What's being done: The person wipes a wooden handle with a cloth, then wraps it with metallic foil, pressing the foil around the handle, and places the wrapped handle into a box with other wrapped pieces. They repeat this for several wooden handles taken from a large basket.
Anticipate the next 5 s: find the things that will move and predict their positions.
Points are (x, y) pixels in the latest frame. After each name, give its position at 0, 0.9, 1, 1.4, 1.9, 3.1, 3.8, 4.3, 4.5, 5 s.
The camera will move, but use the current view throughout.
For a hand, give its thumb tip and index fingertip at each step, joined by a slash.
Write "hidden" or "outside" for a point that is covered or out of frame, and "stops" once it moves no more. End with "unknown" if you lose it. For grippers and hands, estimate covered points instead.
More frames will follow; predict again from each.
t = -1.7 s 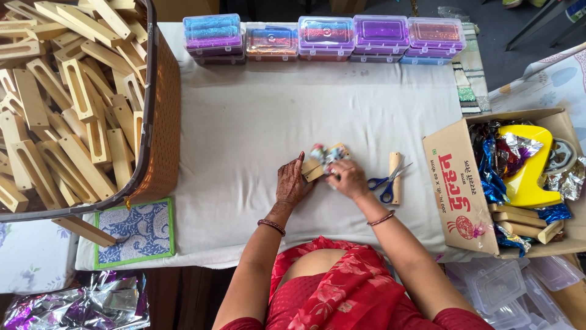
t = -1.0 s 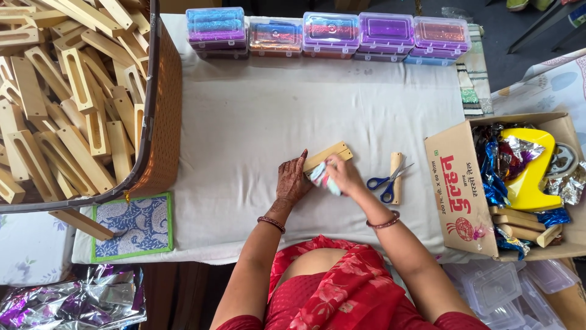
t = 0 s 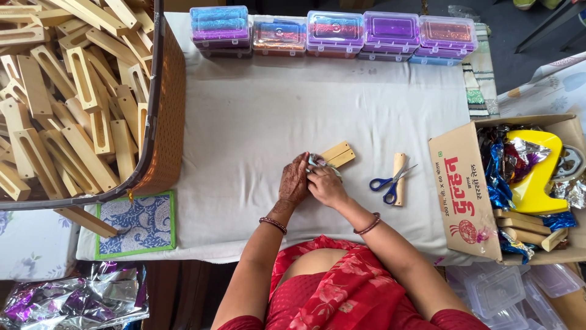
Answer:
small multicolored cloth: (318, 163) (342, 145) (353, 141) (320, 163) (329, 156) (321, 161) (341, 157) (321, 168) (350, 147) (340, 164)
left hand: (311, 178)/(303, 150) (317, 182)/(306, 151) (317, 182)/(306, 151) (310, 180)/(307, 151) (320, 173)/(315, 148) (308, 160)/(320, 163) (303, 153)/(321, 164) stops
right hand: (310, 183)/(309, 177) (332, 158)/(331, 147) (340, 154)/(343, 141) (315, 180)/(311, 171) (323, 177)/(319, 163) (320, 174)/(313, 165) (327, 172)/(327, 163) (316, 181)/(317, 173) (338, 164)/(339, 155) (336, 174)/(334, 172)

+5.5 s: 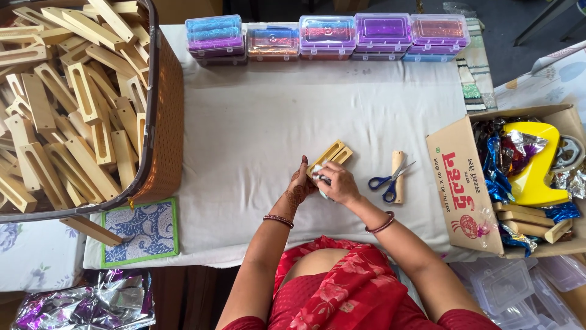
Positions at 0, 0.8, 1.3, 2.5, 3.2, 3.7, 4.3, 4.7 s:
small multicolored cloth: (321, 178) (319, 167) (324, 158) (335, 155) (330, 164) (354, 144) (332, 160) (337, 160)
left hand: (303, 157)/(320, 168) (304, 165)/(316, 168) (304, 164)/(315, 167) (298, 158)/(318, 164) (312, 166)/(318, 166) (312, 163)/(318, 167) (296, 157)/(319, 165) (300, 158)/(319, 167)
right hand: (317, 180)/(317, 175) (313, 181)/(309, 171) (317, 167)/(313, 160) (327, 164)/(326, 152) (328, 173)/(320, 161) (348, 159)/(342, 153) (321, 174)/(317, 168) (319, 175)/(319, 167)

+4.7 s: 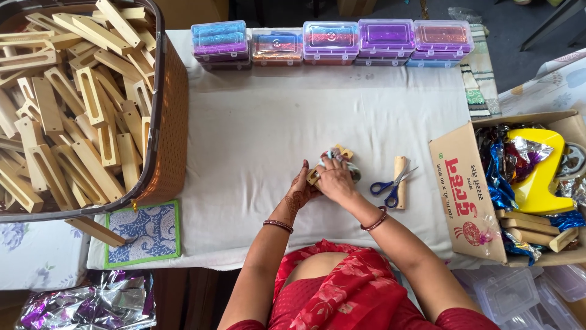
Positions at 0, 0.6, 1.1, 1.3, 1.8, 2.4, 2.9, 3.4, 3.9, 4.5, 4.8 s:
small multicolored cloth: (339, 163) (333, 164) (347, 147) (335, 157) (341, 153) (338, 148) (338, 162) (342, 153) (328, 158) (319, 179) (344, 156)
slotted wooden handle: (334, 169) (334, 168) (332, 173) (332, 171) (332, 173) (332, 173) (325, 184) (325, 181) (325, 181) (330, 177) (326, 180)
right hand: (321, 178)/(321, 170) (321, 179)/(319, 164) (344, 154)/(345, 143) (321, 171)/(317, 159) (335, 170)/(333, 156) (324, 163)/(322, 148) (327, 173)/(333, 160) (332, 167)/(336, 150) (319, 175)/(317, 157) (321, 204)/(315, 192) (343, 175)/(340, 164)

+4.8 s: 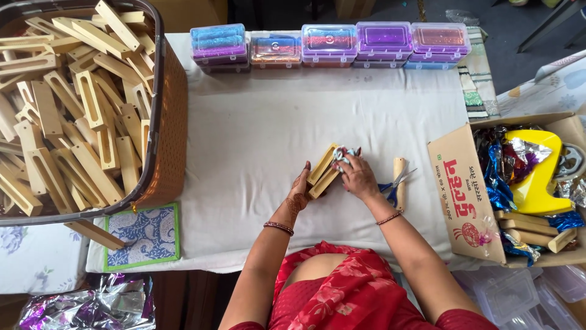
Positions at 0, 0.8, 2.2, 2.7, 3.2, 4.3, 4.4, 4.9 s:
small multicolored cloth: (343, 156) (353, 148) (330, 152) (330, 153) (354, 141) (344, 172) (344, 159) (334, 173)
slotted wooden handle: (323, 163) (324, 164) (324, 165) (323, 166) (328, 157) (326, 163) (332, 176) (318, 181)
slotted wooden handle: (325, 181) (332, 175) (336, 168) (340, 166) stops
left hand: (307, 162)/(321, 170) (310, 169)/(316, 168) (312, 166)/(321, 173) (312, 169)/(321, 170) (320, 163)/(318, 162) (323, 155)/(323, 148) (331, 158)/(338, 151) (314, 163)/(321, 160)
right hand: (342, 175)/(339, 164) (349, 161)/(343, 157) (320, 169)/(324, 163) (319, 173)/(320, 156) (349, 161)/(349, 146) (343, 183)/(340, 172) (335, 183)/(338, 164) (334, 186)/(329, 180)

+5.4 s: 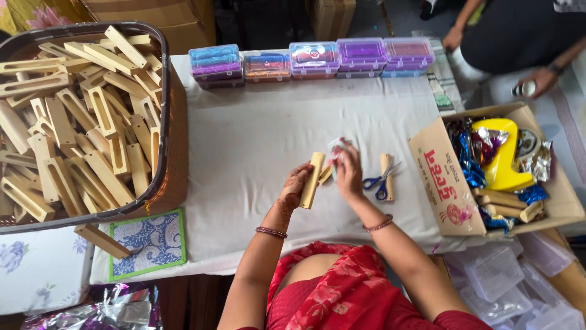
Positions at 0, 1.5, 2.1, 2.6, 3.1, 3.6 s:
small multicolored cloth: (339, 151) (314, 150) (320, 156) (310, 152) (308, 159) (301, 166)
slotted wooden handle: (311, 181) (299, 185) (299, 167) (307, 180) (302, 171) (302, 163)
left hand: (312, 168)/(317, 164) (287, 158)/(304, 162) (308, 163)/(303, 160) (300, 156)/(316, 165) (288, 155)/(308, 157) (295, 161)/(301, 155)
right hand: (338, 158)/(336, 146) (299, 166)/(300, 150) (318, 168)/(325, 155) (315, 159)/(317, 140) (292, 185)/(294, 166) (298, 182)/(298, 167)

